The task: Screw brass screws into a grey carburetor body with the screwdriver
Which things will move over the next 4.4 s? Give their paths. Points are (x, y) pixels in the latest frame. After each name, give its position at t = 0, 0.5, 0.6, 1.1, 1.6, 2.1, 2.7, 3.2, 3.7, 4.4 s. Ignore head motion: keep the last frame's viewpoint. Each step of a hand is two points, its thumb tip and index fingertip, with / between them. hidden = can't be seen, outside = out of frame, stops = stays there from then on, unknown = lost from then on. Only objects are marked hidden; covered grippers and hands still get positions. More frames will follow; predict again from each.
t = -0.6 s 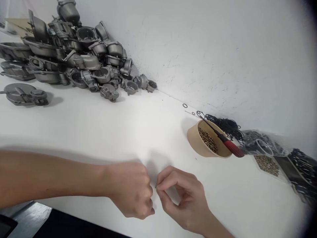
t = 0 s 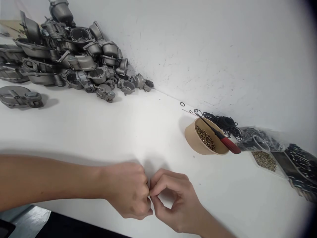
left hand: (149, 202)/(130, 199) (149, 203)/(130, 199) (149, 203)/(129, 199) (147, 199)/(128, 201) (149, 201)/(130, 200) (149, 209)/(127, 208) (149, 210)/(129, 204) stops
right hand: (158, 196)/(156, 201) (156, 190)/(153, 197) (157, 190)/(153, 196) (158, 194)/(153, 201) (156, 191)/(153, 199) (157, 185)/(149, 191) (159, 181)/(151, 189) (160, 179)/(152, 184) (159, 179)/(153, 186) (161, 178)/(153, 183)

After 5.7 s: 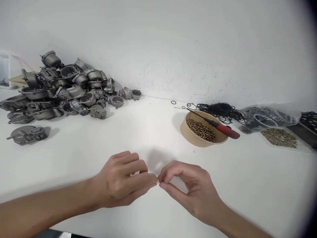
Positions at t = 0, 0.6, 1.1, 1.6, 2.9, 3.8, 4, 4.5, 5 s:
small brass screw: (158, 182) (159, 188) (160, 190) stops
tiny black rubber O-ring: (158, 180) hidden hidden hidden hidden hidden hidden hidden (161, 187)
left hand: (149, 176)/(154, 179) (154, 182)/(155, 183) (154, 186)/(156, 185) (155, 184)/(156, 185) (154, 183)/(155, 190) (155, 182)/(158, 191) (155, 182)/(158, 191) (156, 184)/(158, 190) (157, 186)/(158, 190)
right hand: (163, 183)/(166, 185) (168, 190)/(181, 195) (168, 190)/(182, 194) (167, 192)/(181, 202) (165, 188)/(179, 202) (168, 187)/(182, 208) (168, 186)/(182, 208) (169, 187)/(183, 210) (170, 189)/(183, 216)

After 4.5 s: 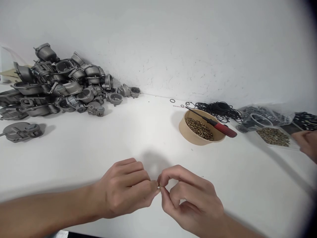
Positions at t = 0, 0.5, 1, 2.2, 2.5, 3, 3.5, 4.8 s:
left hand: (155, 182)/(157, 188) (156, 184)/(157, 188) (156, 185)/(156, 189) (157, 189)/(158, 190) (158, 190)/(157, 190) (151, 179)/(155, 182) (153, 184)/(156, 189) (155, 185)/(156, 190)
right hand: (168, 186)/(181, 208) (169, 187)/(181, 213) (168, 186)/(181, 212) (168, 189)/(181, 217) (168, 188)/(180, 213) (173, 187)/(189, 206) (168, 191)/(186, 210) (168, 192)/(189, 213)

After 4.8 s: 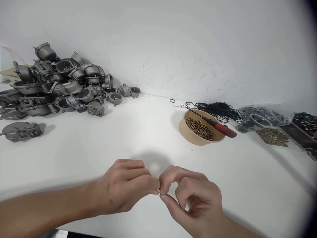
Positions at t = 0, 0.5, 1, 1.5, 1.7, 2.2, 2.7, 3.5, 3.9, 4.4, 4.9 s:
left hand: (155, 185)/(156, 190) (153, 186)/(157, 191) (153, 185)/(155, 190) (154, 188)/(156, 189) (153, 187)/(156, 190) (144, 176)/(154, 187) (143, 175)/(154, 185) (146, 181)/(157, 195) (144, 179)/(156, 192) stops
right hand: (168, 192)/(189, 213) (165, 193)/(187, 206) (168, 199)/(188, 208) outside/(158, 232) outside/(152, 227) (163, 233)/(151, 225) (162, 231)/(156, 234) outside outside/(189, 225) outside/(181, 227) (151, 226)/(147, 231)

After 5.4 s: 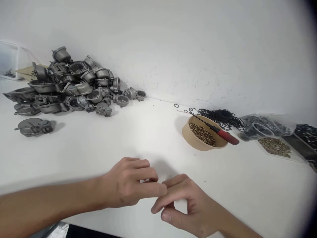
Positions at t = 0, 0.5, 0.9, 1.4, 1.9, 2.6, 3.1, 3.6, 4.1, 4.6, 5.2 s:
small brass screw: hidden hidden (165, 187) (165, 188) (166, 187) (166, 182) (165, 181) (165, 179) (164, 181) stops
left hand: (150, 175)/(161, 190) (147, 173)/(161, 187) (161, 184)/(162, 185) (161, 186)/(162, 187) (161, 185)/(163, 187) (161, 180)/(164, 187) (161, 176)/(163, 185) (158, 182)/(163, 180) (157, 181)/(161, 181) (157, 181)/(159, 182) (155, 180)/(158, 182)
right hand: (161, 213)/(152, 216) (169, 196)/(163, 200) (170, 187)/(168, 193) (170, 188)/(177, 193) (169, 187)/(175, 193) (171, 185)/(174, 187) (170, 180)/(166, 182) (170, 179)/(168, 182) (167, 179)/(165, 182) (167, 181)/(164, 185) (170, 182)/(163, 185)

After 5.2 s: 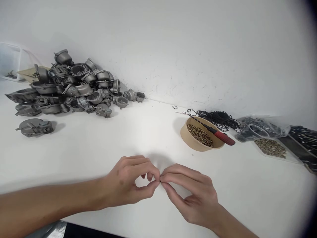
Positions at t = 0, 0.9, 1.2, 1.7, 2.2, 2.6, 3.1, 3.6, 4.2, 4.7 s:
small brass screw: (160, 182) (159, 178) (158, 178) (156, 167) (155, 172) (158, 182) (159, 187) (159, 187) (161, 184) (160, 183)
left hand: (154, 179)/(156, 181) (154, 175)/(157, 176) (153, 175)/(156, 177) (151, 168)/(153, 170) (150, 170)/(153, 173) (151, 179)/(155, 182) (151, 181)/(156, 186) (152, 181)/(157, 187) (154, 178)/(158, 184) (152, 176)/(157, 184)
right hand: (168, 181)/(161, 184) (165, 179)/(156, 176) (165, 178)/(156, 177) (164, 182)/(156, 167) (165, 179)/(152, 170) (167, 183)/(165, 190) (168, 189)/(169, 197) (169, 188)/(171, 200) (172, 184)/(173, 198) (170, 182)/(171, 194)

